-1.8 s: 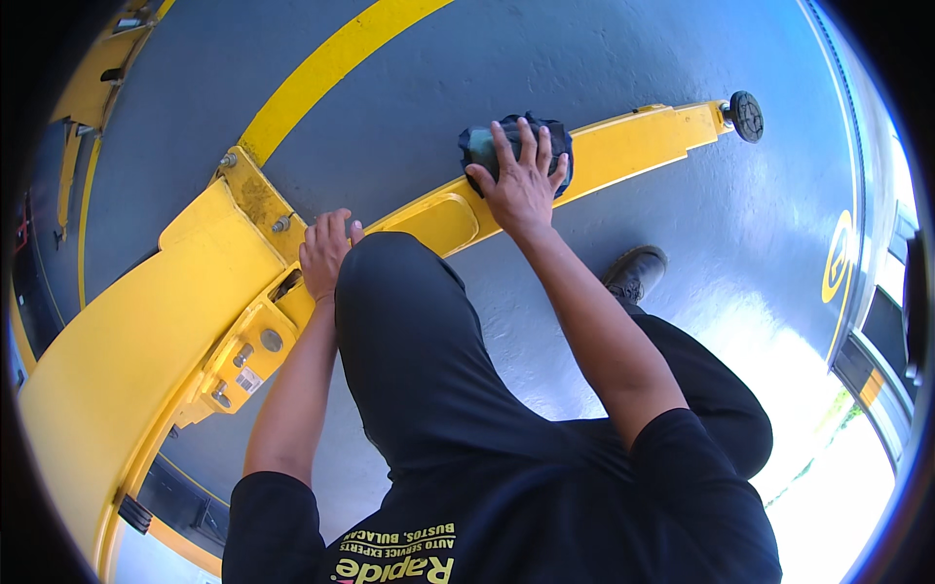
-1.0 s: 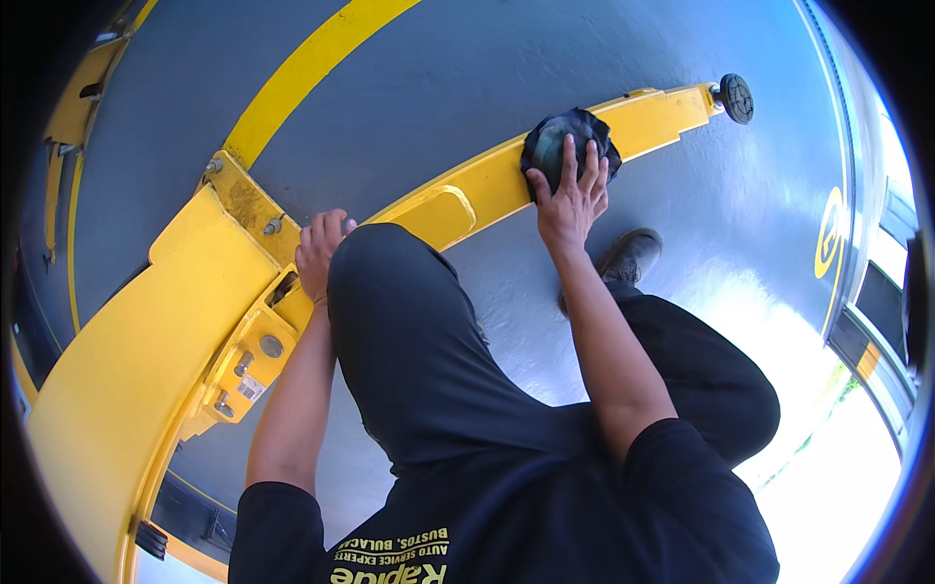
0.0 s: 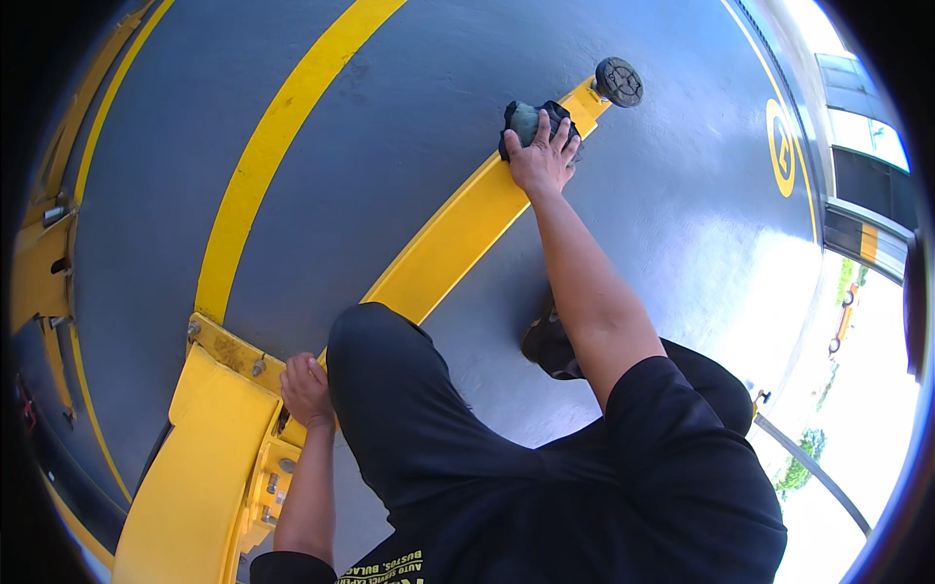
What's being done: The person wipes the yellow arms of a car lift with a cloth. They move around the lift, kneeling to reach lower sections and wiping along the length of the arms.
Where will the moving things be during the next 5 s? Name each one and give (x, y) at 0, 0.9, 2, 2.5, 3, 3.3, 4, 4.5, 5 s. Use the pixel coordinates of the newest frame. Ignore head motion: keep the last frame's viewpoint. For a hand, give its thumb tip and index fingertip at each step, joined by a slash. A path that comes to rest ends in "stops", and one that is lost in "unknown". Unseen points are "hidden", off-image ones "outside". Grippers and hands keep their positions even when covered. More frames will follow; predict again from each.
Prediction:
dark cleaning cloth: (538, 130) (573, 101) (604, 62) (438, 95) (346, 343) (459, 207) (398, 260) (560, 125) (558, 108)
yellow telescopic lift arm with round pad: (453, 237) (453, 237) (453, 237) (453, 237) (453, 237) (453, 237) (453, 237) (453, 237) (461, 195)
left hand: (311, 359)/(309, 359) (315, 360)/(311, 361) (314, 357)/(310, 356) (389, 82)/(433, 65) (350, 316)/(347, 321) (454, 201)/(450, 200) (397, 251)/(400, 267) (567, 147)/(534, 101) (579, 111)/(564, 110)
right hand: (509, 135)/(545, 114) (568, 116)/(568, 108) (661, 56)/(607, 36) (565, 43)/(517, 66) (607, 128)/(579, 138) (614, 140)/(586, 150) (637, 146)/(610, 149) (604, 149)/(591, 158) (560, 115)/(559, 121)

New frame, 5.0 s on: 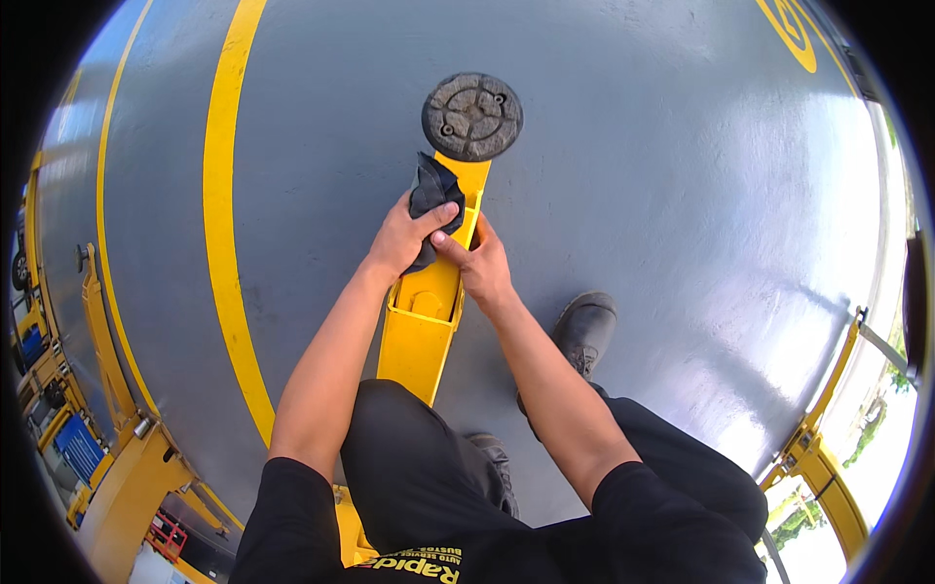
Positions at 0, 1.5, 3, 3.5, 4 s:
dark cleaning cloth: (434, 204) (478, 196) (498, 161) (507, 30) (463, 163)
yellow telescopic lift arm with round pad: (425, 304) (433, 285) stops
left hand: (455, 197)/(451, 186) (453, 166)/(451, 158) (406, 154)/(411, 147) (393, 150)/(396, 144) (394, 148)/(397, 143)
right hand: (434, 225)/(454, 203) (527, 193)/(513, 206) (509, 129)/(538, 124) (484, 11)/(518, 2) (446, 126)/(474, 130)

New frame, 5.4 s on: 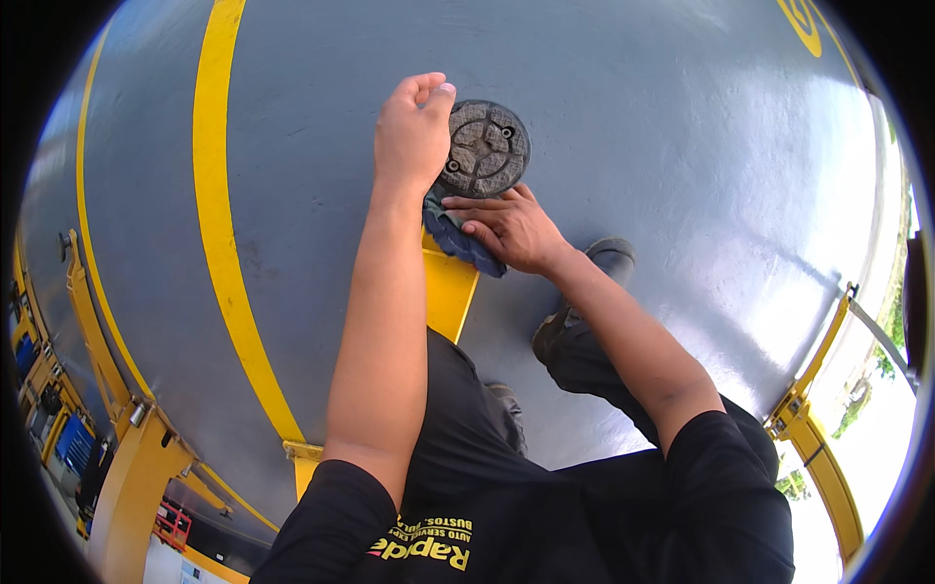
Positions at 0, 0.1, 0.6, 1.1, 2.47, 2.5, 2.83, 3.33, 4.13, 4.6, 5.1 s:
dark cleaning cloth: (460, 234) (456, 222) (534, 196) (465, 215) (458, 224) (456, 222) (454, 215) (398, 208) (580, 269) (768, 492) (798, 507)
yellow telescopic lift arm with round pad: (447, 292) (447, 292) (447, 292) (447, 292) (447, 292) (447, 292) (447, 292) (352, 375) (341, 367) (373, 422) (373, 422)
left hand: (441, 86)/(432, 80) (443, 86)/(435, 80) (427, 81)/(421, 79) (438, 78)/(430, 74) (347, 342)/(338, 324) (357, 352)/(347, 333) (416, 377)/(381, 354) (394, 358)/(330, 347) (399, 359)/(339, 343) (560, 573)/(546, 546) outside
right hand: (463, 232)/(452, 215) (462, 220)/(451, 201) (533, 178)/(528, 168) (457, 212)/(483, 162) (445, 258)/(498, 214) (442, 257)/(498, 214) (435, 238)/(487, 211) (393, 229)/(409, 201) (566, 272)/(567, 265) (786, 488)/(772, 478) (809, 506)/(798, 496)

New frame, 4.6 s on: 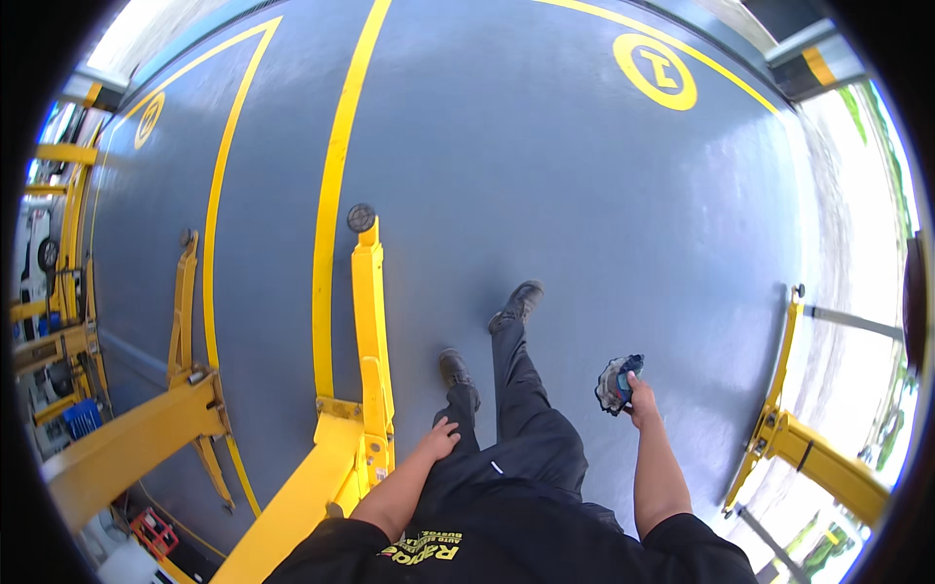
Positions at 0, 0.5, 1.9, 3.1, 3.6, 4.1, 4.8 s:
dark cleaning cloth: (618, 384) (683, 411) (798, 406) (772, 411) (776, 381) (774, 386) (765, 416)
left hand: (461, 438)/(455, 424) (400, 308)/(394, 308) (802, 270)/(793, 264) (789, 324)/(788, 323) stops
right hand: (627, 373)/(622, 376) (701, 412)/(687, 409) (801, 407)/(794, 409) (773, 410)/(772, 416) (776, 378)/(775, 382) (775, 384)/(774, 388) (768, 418)/(766, 424)

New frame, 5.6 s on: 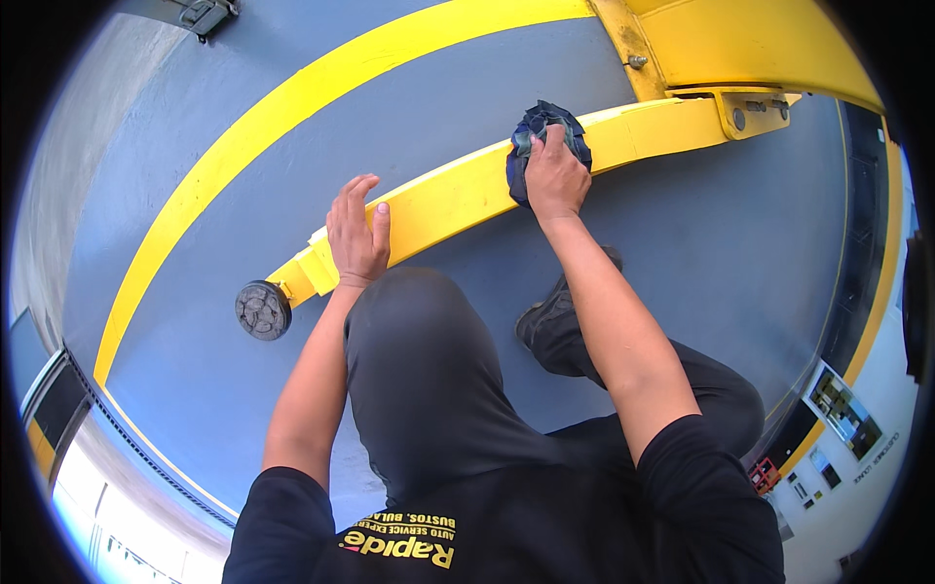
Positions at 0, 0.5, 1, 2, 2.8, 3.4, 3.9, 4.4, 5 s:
dark cleaning cloth: (546, 149) (495, 170) (409, 197) (605, 116) (606, 128) (517, 150) (489, 163) (402, 201) (442, 217)
left hand: (379, 204)/(372, 179) (298, 212)/(297, 185) (282, 268)/(280, 252) (335, 214)/(324, 199) (350, 225)/(344, 212) (348, 210)/(339, 196) (346, 209)/(338, 194) (344, 209)/(335, 194) (325, 207)/(319, 195)
right hand: (530, 142)/(547, 142) (473, 174)/(484, 167) (390, 207)/(398, 195) (590, 108)/(602, 116) (582, 118)/(600, 122) (496, 145)/(512, 137) (480, 149)/(504, 153) (395, 191)/(415, 189) (432, 245)/(433, 209)

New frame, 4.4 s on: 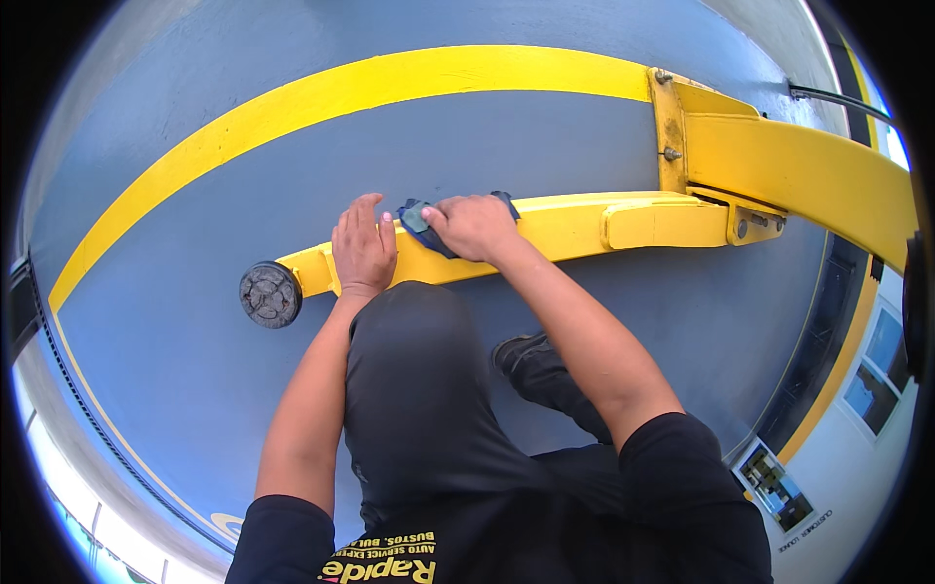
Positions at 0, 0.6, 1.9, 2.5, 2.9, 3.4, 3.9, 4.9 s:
dark cleaning cloth: (438, 223) (477, 252) (428, 266) (444, 248) (379, 271) (343, 271) (344, 273) (211, 346)
yellow telescopic lift arm with round pad: (519, 231) (519, 231) (519, 231) (519, 231) (519, 231) (519, 231) (519, 231) (368, 296)
left hand: (385, 215)/(379, 197) (363, 206)/(359, 191) (401, 241)/(409, 219) (445, 270)/(445, 246) (376, 279)/(369, 247) (357, 266)/(324, 254) (342, 243)/(340, 244) (217, 330)/(204, 327)
right hand: (438, 213)/(451, 215) (460, 275)/(473, 242) (428, 263)/(431, 278) (480, 242)/(461, 249) (481, 227)/(472, 228) (470, 218)/(464, 213) (470, 219)/(467, 215) (504, 215)/(498, 216)

